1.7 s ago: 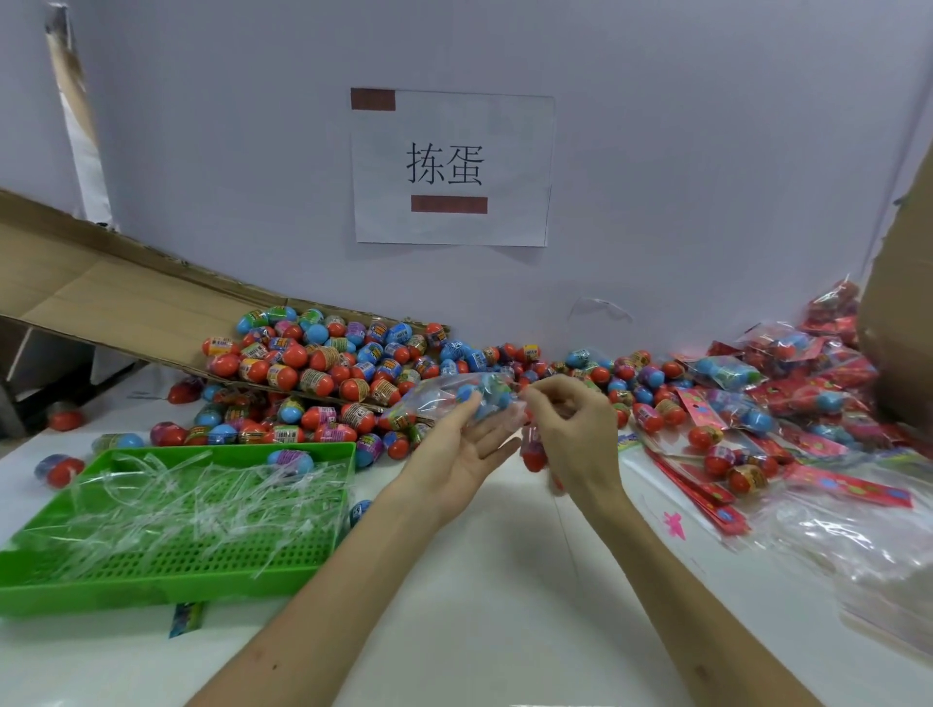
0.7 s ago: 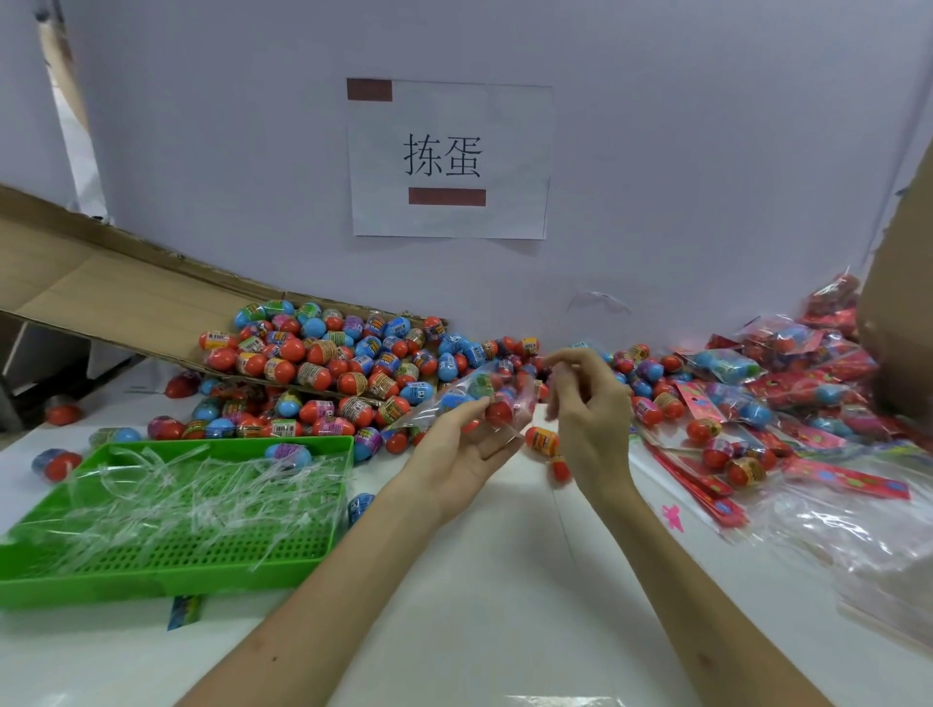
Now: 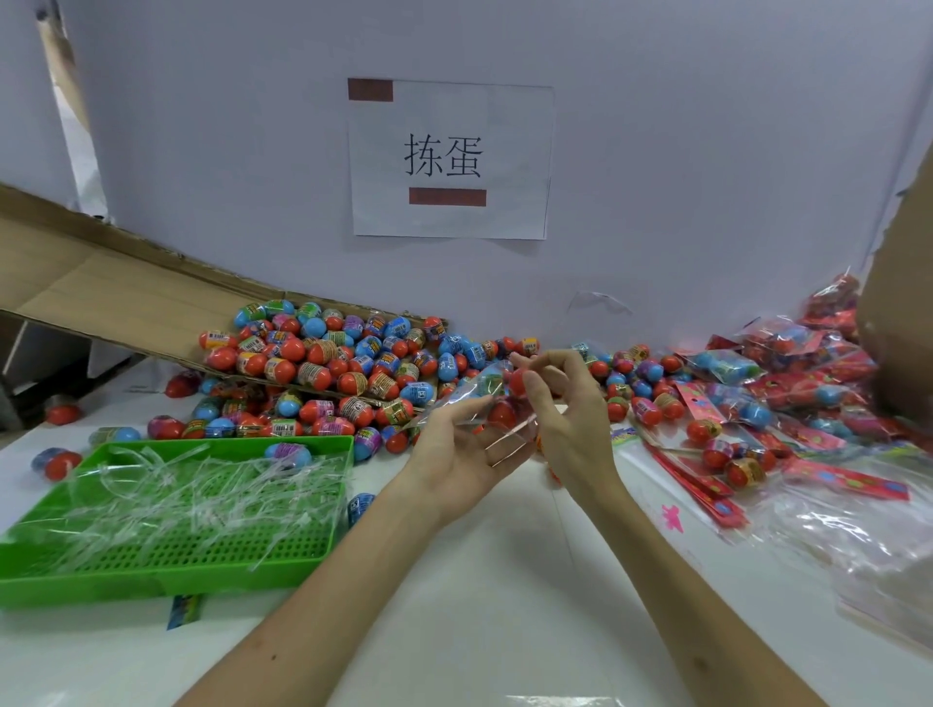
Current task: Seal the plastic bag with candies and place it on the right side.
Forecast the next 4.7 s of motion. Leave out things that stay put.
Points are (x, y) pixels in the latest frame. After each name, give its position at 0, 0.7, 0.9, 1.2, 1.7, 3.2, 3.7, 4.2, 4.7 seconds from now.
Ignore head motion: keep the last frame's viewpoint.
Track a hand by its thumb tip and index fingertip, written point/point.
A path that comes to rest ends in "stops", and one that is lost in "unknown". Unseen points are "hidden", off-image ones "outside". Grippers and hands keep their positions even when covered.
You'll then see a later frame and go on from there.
clear bag of egg candies with blue-green header: (478, 399) (457, 389) (466, 390) (455, 387) (473, 392) (504, 467) (504, 441) (519, 430) (489, 403)
left hand: (501, 406)/(522, 405) (508, 415)/(519, 408) (506, 405)/(521, 395) (494, 391)/(503, 386) (524, 409)/(537, 404) (490, 377)/(504, 397) (477, 397)/(479, 397) (523, 414)/(521, 414) (493, 389)/(486, 387)
right hand: (527, 373)/(528, 370) (520, 386)/(509, 381) (506, 377)/(503, 363) (501, 383)/(524, 375) (514, 393)/(506, 387) (522, 399)/(526, 391) (511, 382)/(519, 381) (528, 389)/(525, 391) (498, 404)/(509, 384)

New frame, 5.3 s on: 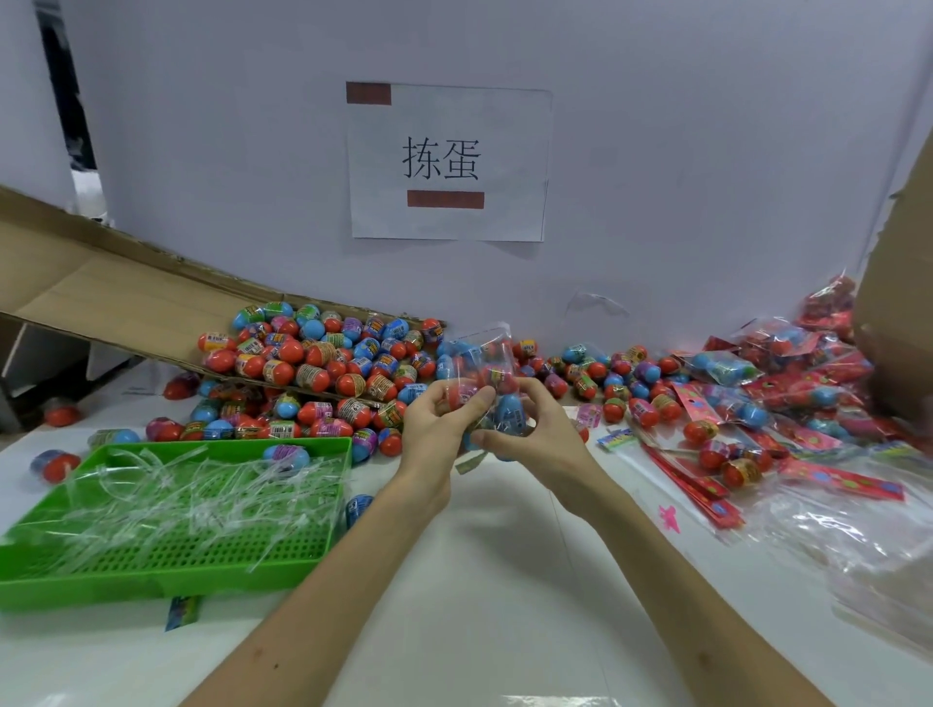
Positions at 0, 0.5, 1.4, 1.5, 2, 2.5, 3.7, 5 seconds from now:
clear bag of egg candies with blue-green header: (488, 399) (462, 391) (459, 396) (455, 392) (448, 396) (461, 408) (504, 434) (516, 478)
left hand: (490, 392)/(481, 385) (438, 359)/(451, 376) (426, 361)/(447, 365) (413, 359)/(436, 365) (407, 355)/(430, 356) (430, 355)/(456, 366) (454, 367)/(478, 371) (507, 404)/(515, 391)
right hand: (469, 433)/(493, 382) (492, 437)/(497, 406) (451, 467)/(462, 471) (455, 467)/(474, 478) (500, 397)/(497, 402) (495, 423)/(501, 412) (530, 379)/(533, 378) (514, 391)/(512, 387)

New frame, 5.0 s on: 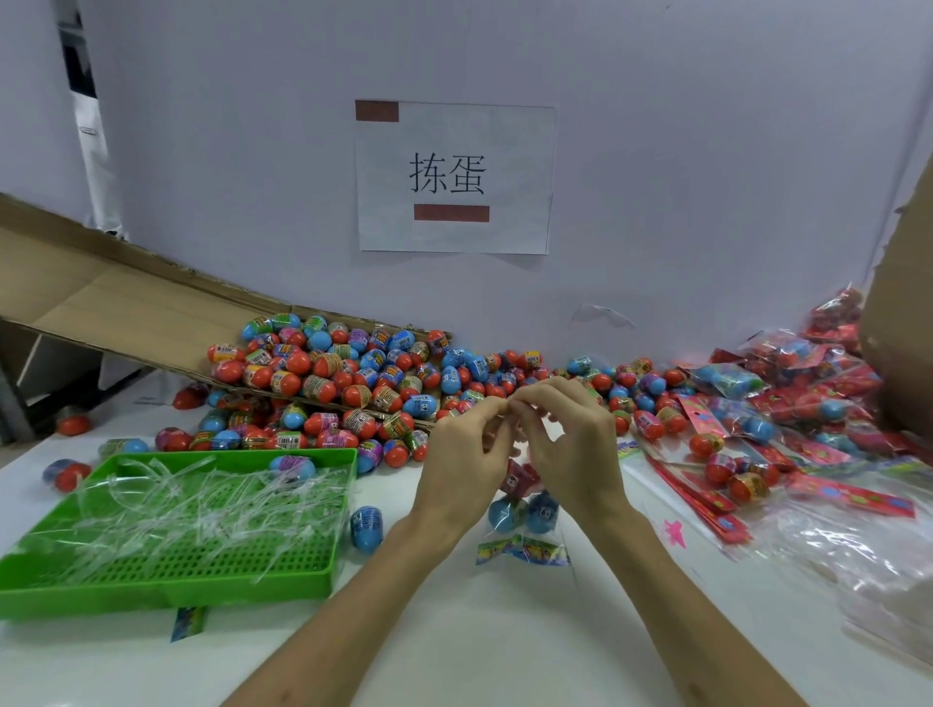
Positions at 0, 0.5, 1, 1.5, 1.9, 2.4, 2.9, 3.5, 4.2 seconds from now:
clear bag of egg candies with blue-green header: (520, 491) (519, 489) (521, 495) (520, 493) (519, 494) (515, 489) (509, 482) (493, 463) (506, 478)
thin clear adhesive backing strip: hidden hidden hidden hidden hidden hidden (568, 400) (640, 378) hidden
left hand: (512, 416)/(520, 404) (504, 415)/(516, 405) (511, 422)/(516, 419) (509, 420)/(516, 424) (505, 421)/(512, 421) (511, 415)/(517, 417) (491, 407)/(504, 413) (459, 403)/(473, 406) (462, 417)/(470, 426)
right hand: (519, 403)/(516, 399) (510, 410)/(508, 400) (517, 416)/(517, 416) (563, 388)/(561, 389) (507, 415)/(502, 408) (516, 410)/(505, 401) (602, 383)/(589, 382) (678, 369)/(661, 373) (34, 585)/(86, 508)

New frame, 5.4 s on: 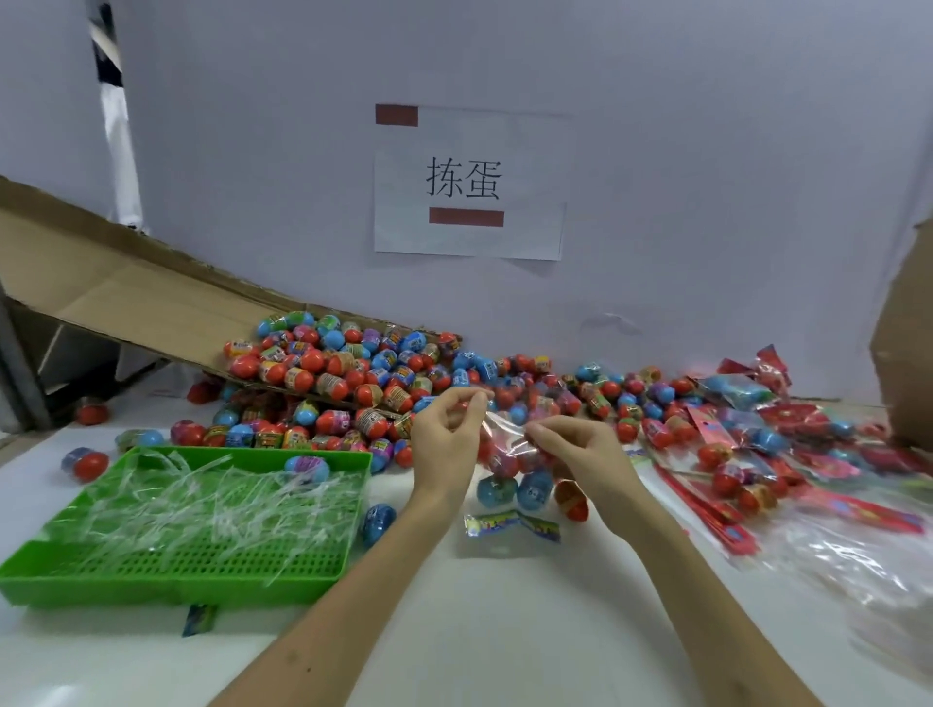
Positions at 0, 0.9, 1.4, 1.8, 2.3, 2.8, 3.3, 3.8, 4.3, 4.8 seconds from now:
clear bag of egg candies with blue-green header: (515, 469) (524, 440) (540, 442) (530, 451) (538, 448) (539, 449) (541, 443) (512, 417) (505, 430) (503, 416)
left hand: (479, 392)/(488, 392) (511, 408)/(526, 395) (527, 421)/(524, 391) (511, 414)/(513, 412) (510, 407)/(518, 395) (509, 416)/(504, 425) (499, 409)/(494, 425) (475, 392)/(467, 409) (469, 408)/(460, 420) (455, 377)/(468, 396)
right hand: (530, 427)/(520, 435) (536, 417)/(530, 401) (563, 413)/(556, 411) (554, 420)/(539, 426) (567, 415)/(572, 429) (569, 428)/(575, 436) (568, 423)/(576, 431) (583, 385)/(572, 410) (530, 408)/(511, 419) (541, 408)/(535, 418)

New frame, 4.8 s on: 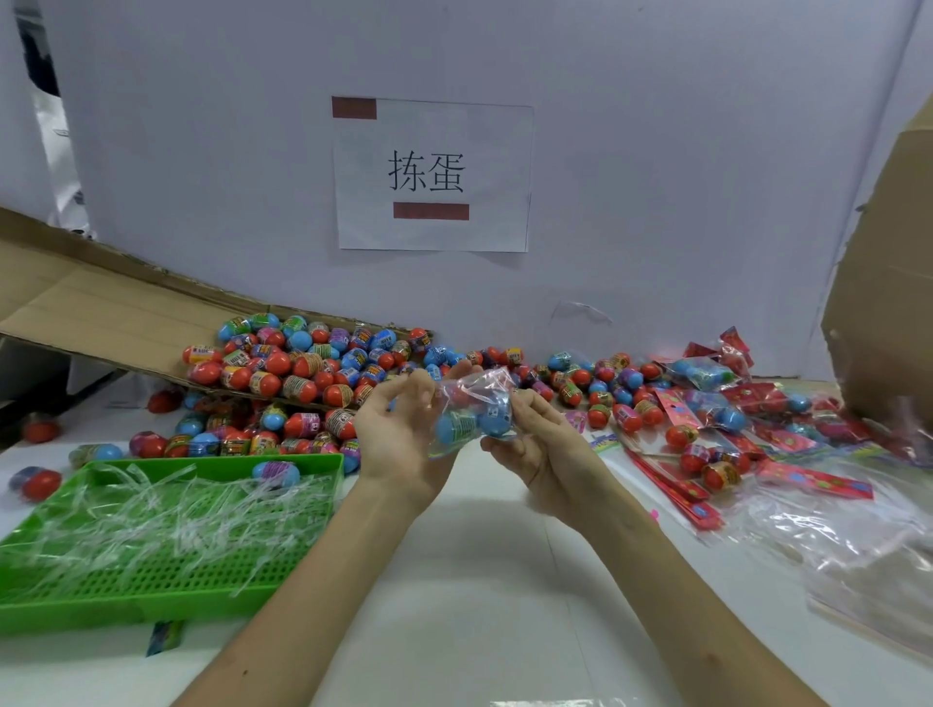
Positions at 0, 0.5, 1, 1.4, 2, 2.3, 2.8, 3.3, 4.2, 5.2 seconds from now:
clear bag of egg candies with blue-green header: (472, 410) (502, 388) (490, 396) (503, 398) (500, 398) (498, 397) (494, 403) (511, 462) hidden hidden
left hand: (422, 373)/(436, 392) (476, 385)/(482, 380) (472, 391)/(468, 404) (487, 393)/(477, 407) (472, 389)/(483, 386) (468, 392)/(484, 386) (469, 393)/(483, 389) (438, 403)/(450, 402) (447, 411)/(443, 385) (458, 446)/(459, 416)
right hand: (510, 399)/(505, 410) (537, 383)/(542, 400) (504, 385)/(510, 390) (517, 394)/(518, 402) (526, 394)/(519, 403) (530, 393)/(513, 396) (526, 399)/(518, 409) (537, 423)/(528, 425) (536, 457)/(535, 448) (516, 457)/(505, 437)

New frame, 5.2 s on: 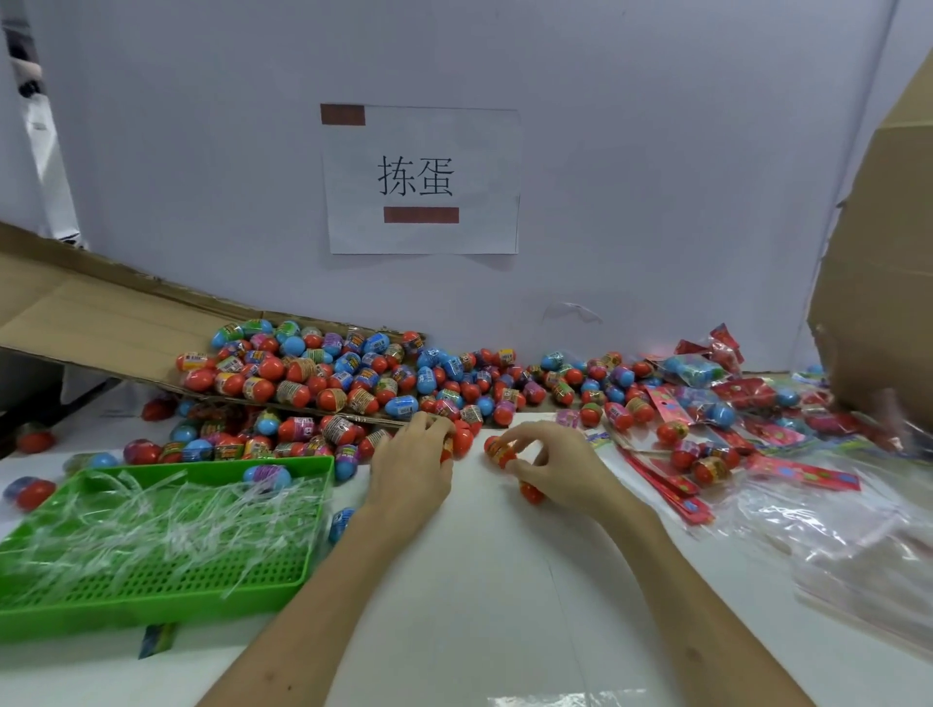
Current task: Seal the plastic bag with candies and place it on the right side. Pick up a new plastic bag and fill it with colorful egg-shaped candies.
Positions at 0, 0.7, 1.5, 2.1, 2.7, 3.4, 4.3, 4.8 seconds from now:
clear plastic bag with red header: (663, 415) (663, 415) (647, 426) (654, 402) (471, 405) (431, 419) (424, 406) (425, 404)
red egg candy with orange wrapper: (532, 490) (532, 490) (532, 490) (532, 490) (532, 490) (532, 490) (486, 414) (488, 422)
left hand: (451, 447)/(452, 417) (517, 482)/(523, 442) (516, 484)/(511, 448) (527, 493)/(518, 445) (430, 366)/(484, 394) (414, 410)/(432, 401) (389, 392)/(413, 384) (387, 394)/(404, 381)
right hand: (509, 457)/(497, 437) (617, 441)/(617, 445) (614, 432)/(624, 434) (669, 388)/(656, 391) (516, 440)/(492, 425) (518, 418)/(513, 386) (491, 435)/(490, 410) (471, 443)/(467, 416)

